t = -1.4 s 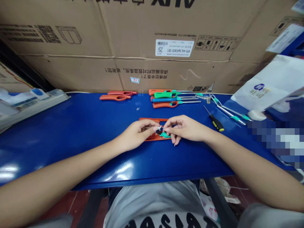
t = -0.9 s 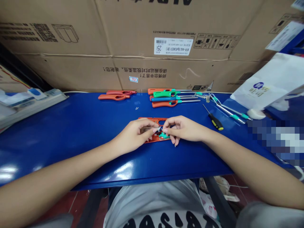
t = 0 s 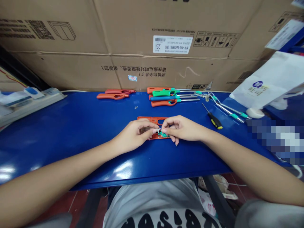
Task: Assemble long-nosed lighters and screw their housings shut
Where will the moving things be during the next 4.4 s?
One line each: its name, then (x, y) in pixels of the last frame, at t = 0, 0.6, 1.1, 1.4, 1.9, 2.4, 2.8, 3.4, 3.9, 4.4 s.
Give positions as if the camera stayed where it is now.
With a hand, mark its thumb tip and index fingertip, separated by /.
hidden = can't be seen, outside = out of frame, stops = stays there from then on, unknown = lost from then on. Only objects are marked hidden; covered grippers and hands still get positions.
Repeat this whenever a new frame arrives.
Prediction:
right hand: (159, 133)/(163, 133) (158, 134)/(162, 134) (158, 134)/(162, 135) (158, 133)/(163, 134) (158, 131)/(162, 131) (158, 131)/(162, 131) (158, 131)/(161, 131) (158, 129)/(161, 130) (158, 129)/(162, 131) (166, 123)/(166, 123)

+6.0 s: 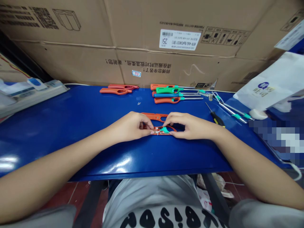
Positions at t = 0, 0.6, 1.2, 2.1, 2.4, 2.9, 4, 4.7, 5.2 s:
orange long-nosed lighter body: (161, 132) (160, 131) (162, 131) (162, 132) (163, 127) (162, 129) (161, 127) (162, 126) (164, 114)
orange housing cover half: (156, 117) (157, 117) (160, 115) (160, 129) (159, 131) (158, 127) (159, 125) (160, 125) (161, 112)
left hand: (153, 132)/(154, 131) (155, 132)/(155, 126) (150, 118)/(153, 113) (152, 132)/(156, 127) (152, 136)/(157, 128) (151, 131)/(155, 123) (153, 130)/(154, 126) (156, 127)/(154, 127) (151, 120)/(152, 112)
right hand: (173, 133)/(164, 129) (170, 134)/(158, 131) (171, 118)/(172, 117) (171, 130)/(165, 127) (170, 128)/(165, 126) (169, 124)/(165, 125) (169, 131)/(164, 127) (169, 128)/(165, 129) (176, 118)/(175, 114)

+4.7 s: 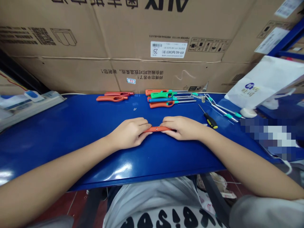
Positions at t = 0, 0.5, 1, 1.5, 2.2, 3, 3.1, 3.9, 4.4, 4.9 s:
orange long-nosed lighter body: (158, 130) (159, 118) (158, 116) (159, 128) (157, 134) (158, 125) (158, 126) (156, 130) (148, 121) (151, 132)
orange housing cover half: (156, 129) (157, 116) (156, 118) (156, 127) (155, 132) (155, 124) (154, 125) (154, 130) (145, 121) (147, 132)
left hand: (151, 131)/(150, 131) (147, 124)/(148, 117) (149, 121)/(149, 121) (157, 134)/(160, 125) (155, 138)/(155, 136) (148, 129)/(153, 123) (147, 130)/(153, 124) (150, 133)/(145, 134) (143, 125)/(138, 126) (158, 137)/(148, 144)
right hand: (164, 132)/(161, 132) (171, 121)/(169, 118) (171, 119)/(166, 115) (166, 129)/(158, 125) (160, 138)/(160, 136) (168, 127)/(172, 128) (166, 128)/(167, 127) (161, 134)/(159, 129) (174, 120)/(173, 120) (165, 131)/(163, 131)

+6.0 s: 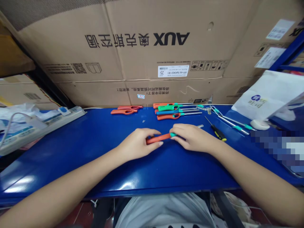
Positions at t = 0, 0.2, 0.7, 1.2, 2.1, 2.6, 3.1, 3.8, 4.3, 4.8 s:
orange long-nosed lighter body: (160, 138) (166, 127) (165, 129) (165, 131) (170, 138) (170, 139) (165, 140) (164, 140) (173, 141) (175, 140)
orange housing cover half: (157, 139) (161, 127) (161, 128) (161, 130) (166, 137) (166, 138) (162, 140) (161, 140) (169, 141) (171, 141)
black and yellow screwdriver: (218, 132) hidden hidden hidden (219, 134) (203, 105) (166, 127) (162, 125) (175, 110) (184, 114)
left hand: (161, 143)/(161, 138) (157, 132)/(156, 127) (155, 133)/(155, 125) (155, 136)/(156, 129) (155, 141)/(158, 136) (156, 142)/(157, 137) (156, 144)/(157, 140) (155, 144)/(157, 140) (162, 149)/(163, 140) (162, 137)/(160, 136)
right hand: (173, 137)/(173, 138) (181, 127)/(178, 126) (180, 130)/(180, 131) (179, 131)/(184, 133) (206, 128)/(218, 129) (196, 111)/(197, 116) (164, 126)/(162, 128) (160, 126)/(158, 126) (178, 107)/(179, 109) (184, 107)/(190, 115)

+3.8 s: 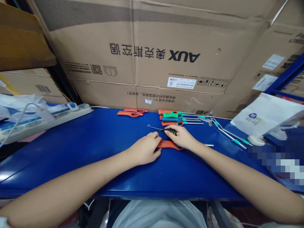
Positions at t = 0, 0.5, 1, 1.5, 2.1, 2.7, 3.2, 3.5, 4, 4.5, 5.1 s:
orange long-nosed lighter body: (169, 145) (178, 147) (180, 146) stops
orange housing cover half: (166, 144) (174, 147) (176, 146) stops
black and yellow screwdriver: (170, 130) (187, 118) (191, 123) (192, 126) (191, 126) (204, 126) (198, 117) (196, 121) (196, 123) (194, 125) (193, 126)
left hand: (160, 148)/(162, 145) (167, 154)/(168, 145) (168, 142)/(165, 141) (170, 141)/(168, 139) (169, 139)/(168, 139) (170, 145)/(168, 146) (170, 145)/(168, 146) (171, 146)/(168, 146) (171, 146)/(168, 147) stops
right hand: (165, 131)/(163, 131) (187, 115)/(186, 117) (190, 116)/(195, 124) (190, 117)/(191, 124) (190, 118)/(190, 125) (204, 109)/(199, 122) (194, 114)/(200, 106) (192, 119)/(198, 108) (192, 123)/(197, 111) (190, 127)/(193, 110) (189, 130)/(189, 110)

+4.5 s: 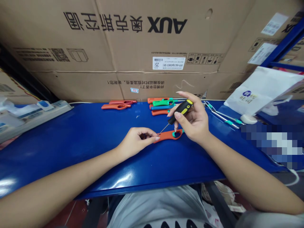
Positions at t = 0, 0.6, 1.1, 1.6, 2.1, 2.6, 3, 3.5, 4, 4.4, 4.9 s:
orange long-nosed lighter body: (170, 135) (170, 135) (169, 135) (168, 140) stops
orange housing cover half: (166, 136) (167, 135) (165, 136) (165, 141) stops
black and yellow screwdriver: (180, 112) (177, 114) (176, 113) (172, 120) (170, 122) (170, 124) (169, 124) (168, 123) (171, 122) (172, 123) (169, 121)
left hand: (160, 139)/(158, 139) (160, 140)/(158, 140) (157, 146)/(161, 131) (161, 153)/(164, 139) stops
right hand: (175, 115)/(179, 94) (174, 119)/(174, 95) (171, 119)/(178, 100) (167, 128)/(172, 107) (166, 131)/(171, 111) (165, 133)/(170, 111) (165, 133)/(170, 111) (163, 133)/(167, 110) (162, 131)/(166, 111) (163, 129)/(165, 109) (170, 122)/(164, 105)

